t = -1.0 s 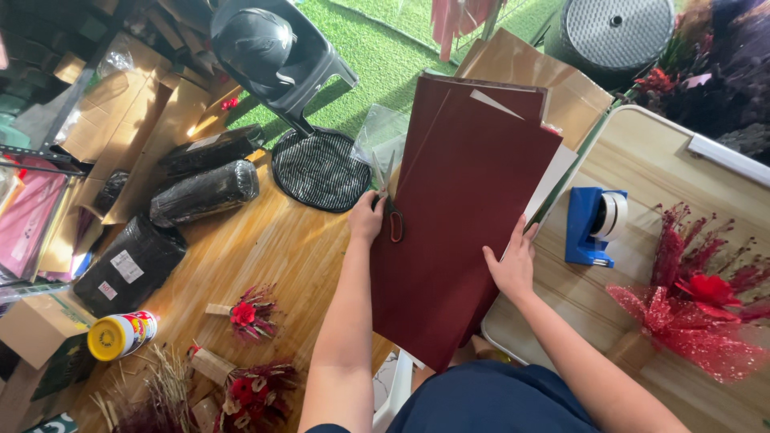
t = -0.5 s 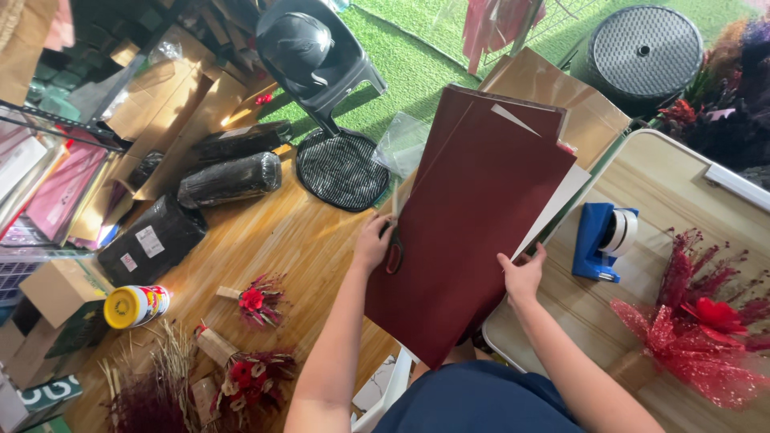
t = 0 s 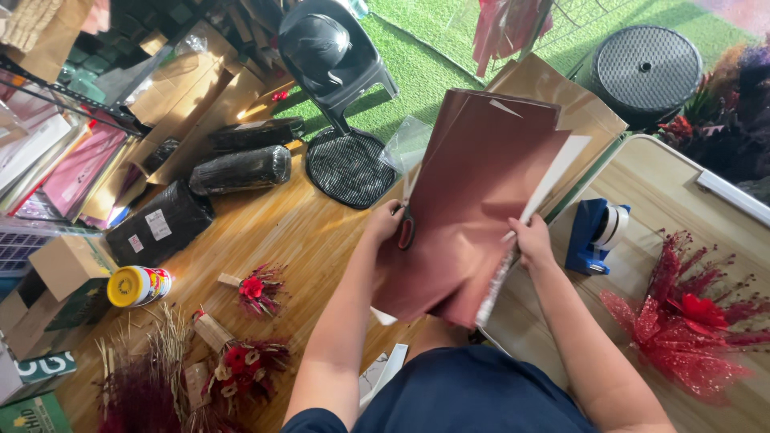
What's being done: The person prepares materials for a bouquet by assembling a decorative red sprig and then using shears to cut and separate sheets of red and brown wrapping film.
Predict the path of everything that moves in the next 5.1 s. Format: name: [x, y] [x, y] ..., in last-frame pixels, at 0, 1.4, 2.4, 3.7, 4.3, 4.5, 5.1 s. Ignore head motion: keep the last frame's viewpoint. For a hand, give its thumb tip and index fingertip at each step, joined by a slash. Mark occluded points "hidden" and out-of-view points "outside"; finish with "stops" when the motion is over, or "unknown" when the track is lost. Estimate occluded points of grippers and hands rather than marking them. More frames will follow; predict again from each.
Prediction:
scissors with dark handles: [404, 214] [427, 224] [434, 218] [398, 243] [390, 271] [383, 302] [389, 345]
stack of maroon wrapping sheets: [472, 207] [492, 223] [499, 223] [473, 232] [488, 214] [489, 210] [484, 202]
left hand: [413, 212]/[412, 207] [437, 234]/[426, 233] [433, 232]/[430, 228] [417, 253]/[413, 243] [402, 281]/[395, 271] [388, 315]/[384, 303] [392, 343]/[388, 344]
right hand: [502, 224]/[513, 222] [517, 272]/[544, 241] [541, 274]/[550, 253] [554, 251]/[517, 251] [519, 246]/[541, 234] [521, 248]/[550, 228] [434, 302]/[423, 265]

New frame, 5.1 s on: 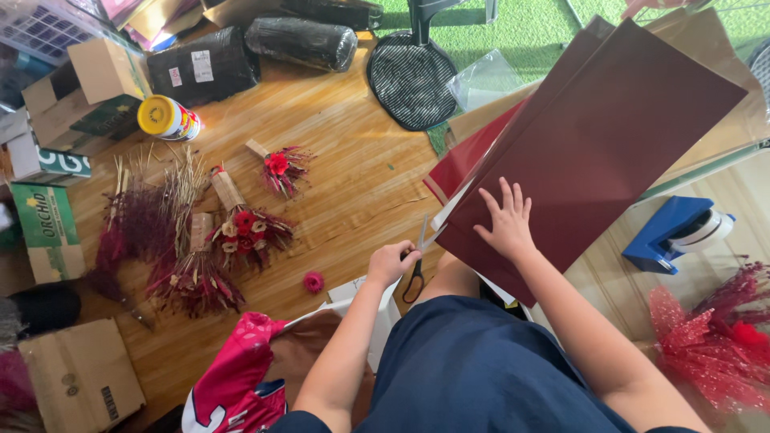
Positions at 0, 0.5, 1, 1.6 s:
scissors with dark handles: [419, 259] [424, 259] [429, 255] [443, 239]
left hand: [423, 258]/[417, 258] [429, 257]/[424, 256] [431, 254]/[428, 254] [444, 239]/[440, 240]
right hand: [478, 236]/[483, 197] [489, 225]/[472, 196] [461, 243]/[461, 207] [463, 237]/[471, 198]

